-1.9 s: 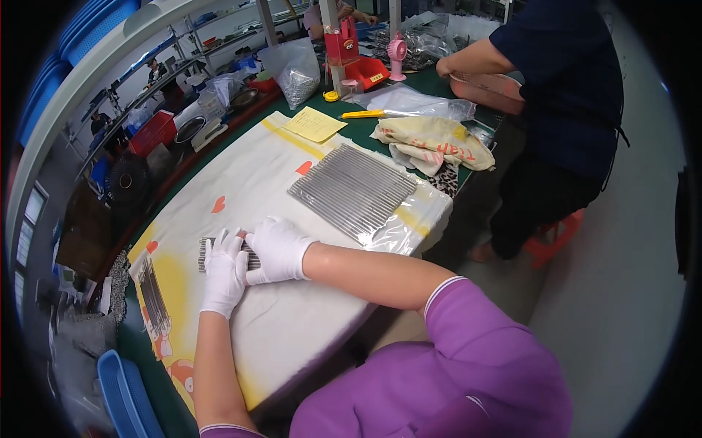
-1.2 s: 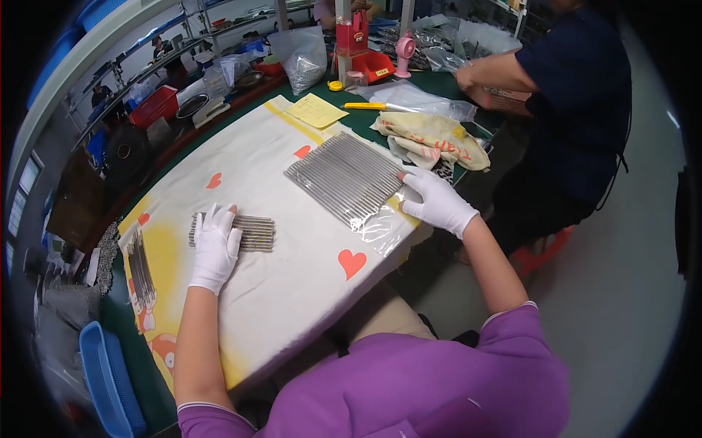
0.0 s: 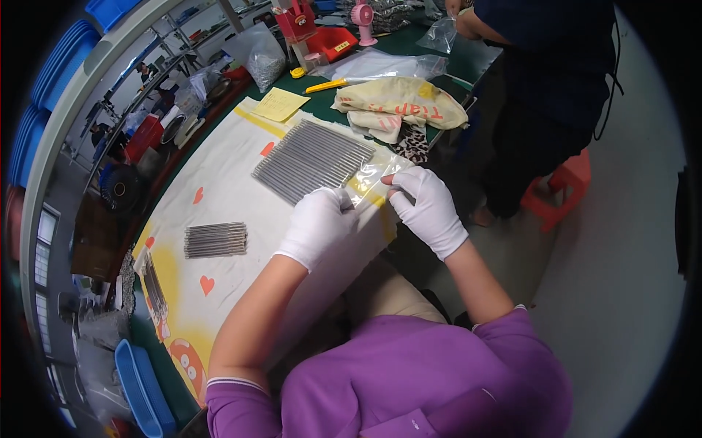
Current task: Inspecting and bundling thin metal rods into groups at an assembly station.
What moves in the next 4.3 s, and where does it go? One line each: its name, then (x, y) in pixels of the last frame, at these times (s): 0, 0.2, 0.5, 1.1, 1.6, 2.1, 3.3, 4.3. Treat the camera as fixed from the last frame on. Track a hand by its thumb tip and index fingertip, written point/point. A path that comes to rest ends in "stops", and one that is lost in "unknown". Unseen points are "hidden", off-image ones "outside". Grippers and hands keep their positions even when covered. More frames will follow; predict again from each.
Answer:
clear plastic bag of metal rods: (324, 166) (322, 167) (320, 166) (312, 164) (306, 162) (298, 165) (295, 169) (288, 187)
thick bundle of metal rods: hidden hidden hidden hidden (315, 148) (315, 147) (317, 143) (407, 235)
left hand: (352, 213)/(343, 213) (349, 209)/(338, 211) (350, 207)/(341, 216) (350, 190)/(341, 192) (292, 196)/(287, 184) (306, 202)/(305, 191) (305, 204)/(304, 188) (441, 261)/(429, 255)
right hand: (395, 193)/(389, 182) (383, 199)/(377, 193) (377, 196)/(371, 187) (358, 187)/(354, 174) (332, 184)/(353, 145) (345, 182)/(355, 158) (349, 167)/(359, 169) (456, 326)/(436, 293)

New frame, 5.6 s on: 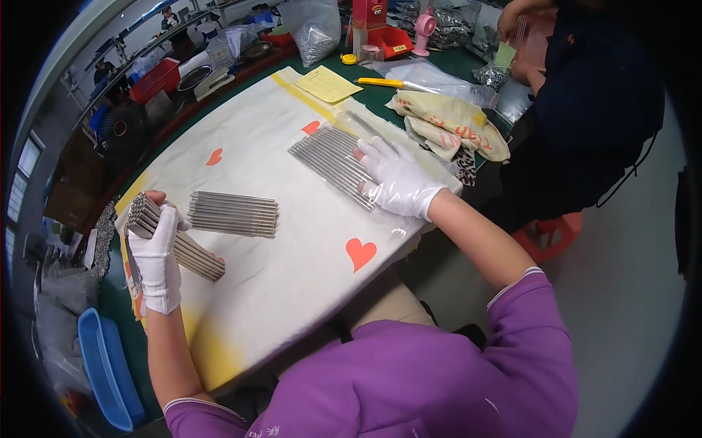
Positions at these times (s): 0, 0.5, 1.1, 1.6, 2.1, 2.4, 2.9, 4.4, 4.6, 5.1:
clear plastic bag of metal rods: (356, 164) (351, 169) (351, 168) (347, 166) (355, 171) (355, 171) (350, 170) (339, 165) stops
thick bundle of metal rods: (175, 239) (172, 244) (172, 244) (172, 248) (171, 247) (168, 254) stops
left hand: (167, 210)/(160, 198) (170, 221)/(161, 208) (169, 225)/(160, 210) (170, 225)/(161, 211) (166, 224)/(159, 210) (161, 231)/(153, 216) (154, 237)/(153, 226) (154, 237)/(150, 218) stops
right hand: (361, 188)/(359, 154) (370, 177)/(375, 147) (379, 208)/(352, 170) (374, 218)/(345, 189) (417, 148)/(408, 135) (411, 160)/(390, 144) (405, 172)/(398, 176) (384, 188)/(376, 178) (384, 189)/(371, 182) (384, 188)/(380, 188)

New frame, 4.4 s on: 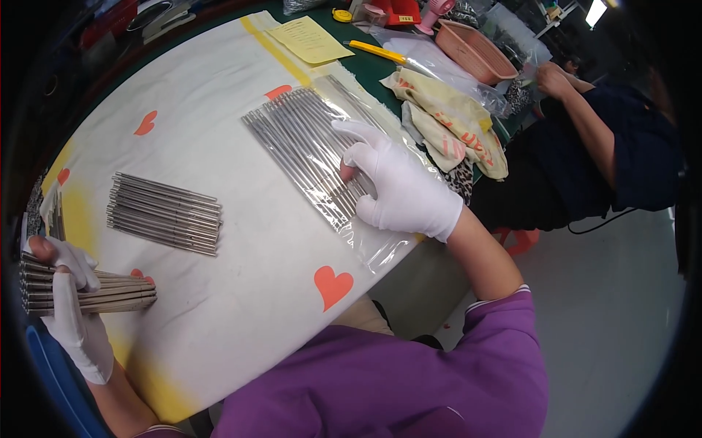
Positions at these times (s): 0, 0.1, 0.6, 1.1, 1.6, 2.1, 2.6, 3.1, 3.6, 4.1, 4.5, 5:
clear plastic bag of metal rods: (320, 162) (318, 162) (318, 162) (317, 159) (315, 160) (314, 159) (310, 153) (331, 142) stops
thick bundle of metal rods: (86, 291) (85, 292) (85, 291) (85, 291) (84, 294) (82, 297) (75, 291) (74, 270) (80, 264) (78, 266) (64, 309) (65, 323)
row of thin metal rods: (165, 215) (165, 215) (165, 215) (165, 215) (165, 215) (165, 215) (165, 215) (165, 215) (165, 215) (155, 212) (157, 228) (163, 237)
left hand: (63, 266)/(56, 236) (62, 267)/(55, 237) (63, 266)/(54, 238) (63, 268)/(54, 238) (60, 268)/(52, 240) (60, 271)/(52, 245) (65, 260)/(53, 236) (77, 234)/(66, 214) (81, 228)/(77, 208) (75, 229)/(71, 216) (52, 276)/(43, 267) (55, 297)/(44, 288)
right hand: (368, 192)/(360, 178) (368, 193)/(354, 183) (370, 193)/(364, 192) (358, 201)/(353, 185) (363, 198)/(350, 200) (349, 213)/(350, 199) (353, 212)/(319, 191) (249, 214)/(213, 198) (61, 239)/(54, 197) (180, 259)/(165, 211) (167, 282)/(135, 233) (160, 296)/(128, 243)

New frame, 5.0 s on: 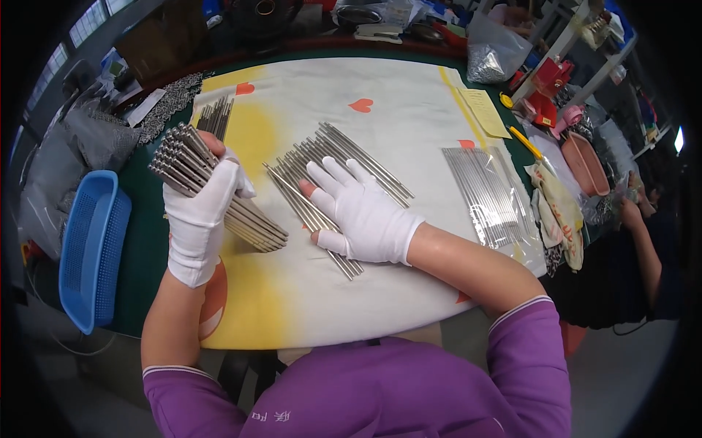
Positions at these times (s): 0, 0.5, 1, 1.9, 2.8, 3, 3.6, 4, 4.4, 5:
left hand: (227, 162)/(218, 145) (227, 167)/(216, 148) (244, 156)/(238, 138) (239, 161)/(228, 142) (237, 160)/(229, 143) (237, 160)/(227, 142) (241, 158)/(229, 144) (241, 159)/(229, 143) (237, 162)/(229, 144) (234, 161)/(226, 143)
right hand: (318, 235)/(312, 179) (318, 253)/(302, 195) (397, 171)/(386, 152) (404, 181)/(393, 185) (398, 197)/(387, 199) (401, 194)/(390, 200) (390, 200)/(383, 190) (409, 164)/(399, 157) (409, 175)/(402, 168) (413, 180)/(397, 173)

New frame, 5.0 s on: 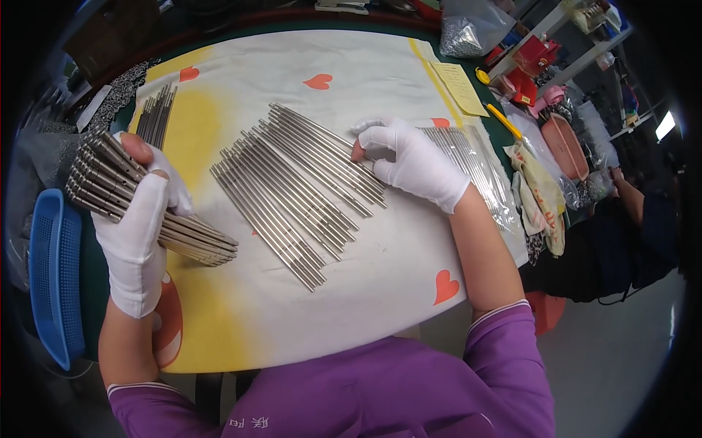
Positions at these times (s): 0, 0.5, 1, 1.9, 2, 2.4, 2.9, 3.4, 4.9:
right hand: (378, 165)/(360, 158) (373, 174)/(370, 171) (372, 183)/(352, 179) (356, 196)/(337, 203) (355, 200)/(338, 212) (346, 210)/(344, 201) (343, 208)/(320, 199) (337, 215)/(328, 225) (319, 257)/(311, 238)

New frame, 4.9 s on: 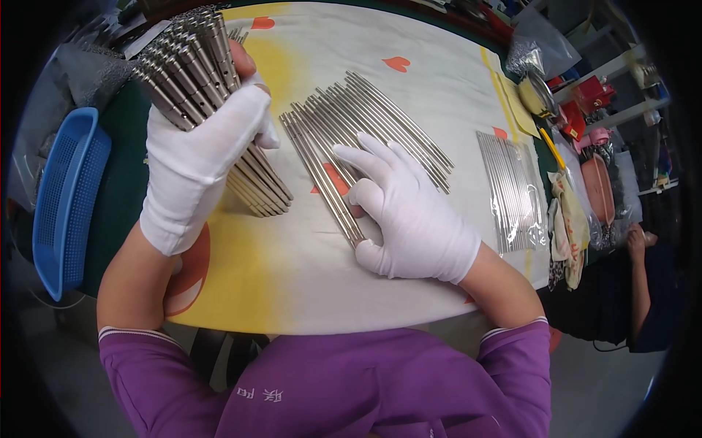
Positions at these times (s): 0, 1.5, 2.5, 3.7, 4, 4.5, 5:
thick bundle of metal rods: (217, 118) (235, 125) (239, 125) (234, 142) (232, 144) (241, 131) (241, 125)
row of thin metal rods: (362, 153) (453, 181) stops
left hand: (256, 87)/(248, 63) (285, 86)/(287, 79) (284, 91)/(283, 76) (290, 155)/(290, 121) (294, 161)/(300, 122) (282, 115)/(287, 92) (279, 97)/(282, 78)
right hand: (371, 232)/(369, 210) (286, 78)/(324, 72) (272, 66)/(294, 59) (254, 163)/(321, 137) (253, 165)/(313, 128) (251, 111)/(284, 82) (261, 78)/(285, 59)

